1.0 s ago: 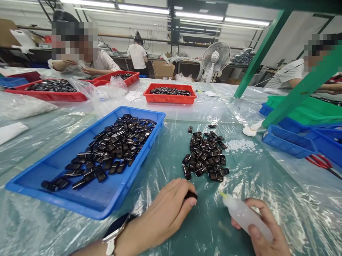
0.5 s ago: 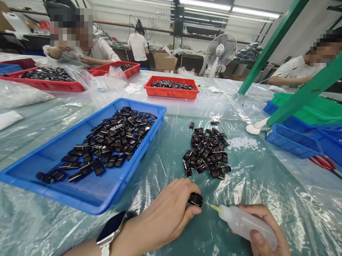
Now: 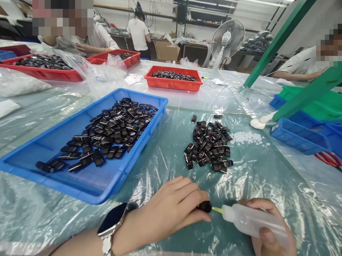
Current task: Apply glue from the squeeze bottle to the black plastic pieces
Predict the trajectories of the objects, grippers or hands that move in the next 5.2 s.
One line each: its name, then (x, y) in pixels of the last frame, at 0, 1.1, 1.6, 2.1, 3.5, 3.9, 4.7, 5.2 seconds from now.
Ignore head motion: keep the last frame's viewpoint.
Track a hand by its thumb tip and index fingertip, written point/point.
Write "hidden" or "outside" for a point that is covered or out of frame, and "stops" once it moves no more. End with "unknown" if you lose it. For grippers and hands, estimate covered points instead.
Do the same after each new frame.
black plastic piece: (204, 206) (206, 212) (206, 212) (206, 212) (202, 195) (202, 196) (204, 199) (203, 199)
left hand: (215, 219)/(208, 203) (217, 227)/(208, 208) (218, 229)/(208, 208) (215, 226)/(211, 203) (203, 202)/(211, 190) (202, 203)/(212, 188) (204, 206)/(216, 191) (205, 208)/(214, 193)

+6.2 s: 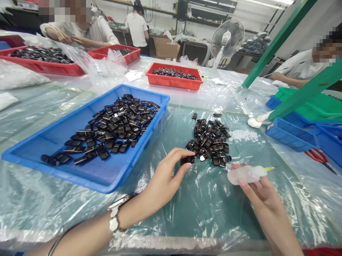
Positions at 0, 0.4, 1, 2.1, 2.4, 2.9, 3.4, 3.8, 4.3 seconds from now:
translucent glue squeeze bottle: (247, 175) (242, 171) (242, 171) (242, 171) (242, 169) (247, 177) (246, 177) (257, 182) (242, 205)
black plastic piece: (188, 159) (189, 165) (192, 169) hidden hidden hidden hidden hidden hidden
black plastic piece: (191, 155) (191, 155) (191, 155) (191, 155) (189, 156) (181, 163) (185, 174) (189, 176) (196, 178)
left hand: (188, 163)/(195, 157) (190, 167)/(197, 161) (192, 171)/(201, 166) (139, 138)/(157, 103) (192, 174)/(200, 162) (167, 169)/(190, 166) (192, 176)/(183, 177) (201, 182)/(186, 194) (197, 183)/(206, 178)
right hand: (240, 179)/(241, 167) (232, 188)/(245, 178) (205, 172)/(201, 176) (281, 200)/(289, 191) (234, 172)/(250, 156) (242, 174)/(251, 171) (238, 177)/(250, 171) (257, 180)/(254, 169) (238, 205)/(235, 194)

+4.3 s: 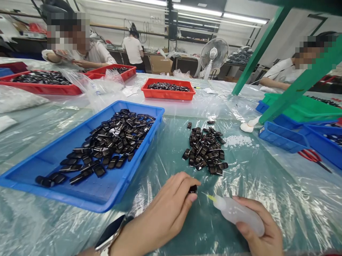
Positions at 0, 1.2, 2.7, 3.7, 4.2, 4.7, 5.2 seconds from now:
black plastic piece: (193, 189) (201, 208) (201, 210) (202, 199) (196, 194) (197, 196) (198, 199)
left hand: (194, 194)/(203, 188) (208, 217)/(215, 203) (208, 219)/(215, 206) (198, 199)/(216, 192) (197, 199)/(207, 187) (200, 202)/(208, 190) (199, 204)/(210, 193)
right hand: (237, 214)/(235, 202) (247, 218)/(239, 206) (244, 213)/(238, 207) (239, 210)/(238, 204) stops

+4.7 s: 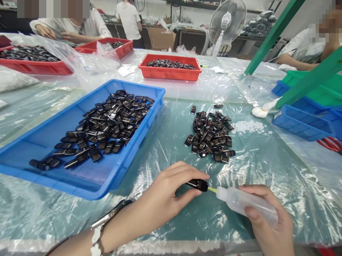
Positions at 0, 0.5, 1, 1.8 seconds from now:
black plastic piece: (198, 185) (200, 187) (199, 188) (194, 176)
left hand: (201, 191)/(212, 179) (200, 192)/(214, 183) (201, 194)/(213, 182) (195, 181)/(206, 170)
right hand: (245, 201)/(240, 195) (246, 202)/(241, 196) (246, 202)/(241, 195) (256, 204)/(246, 192)

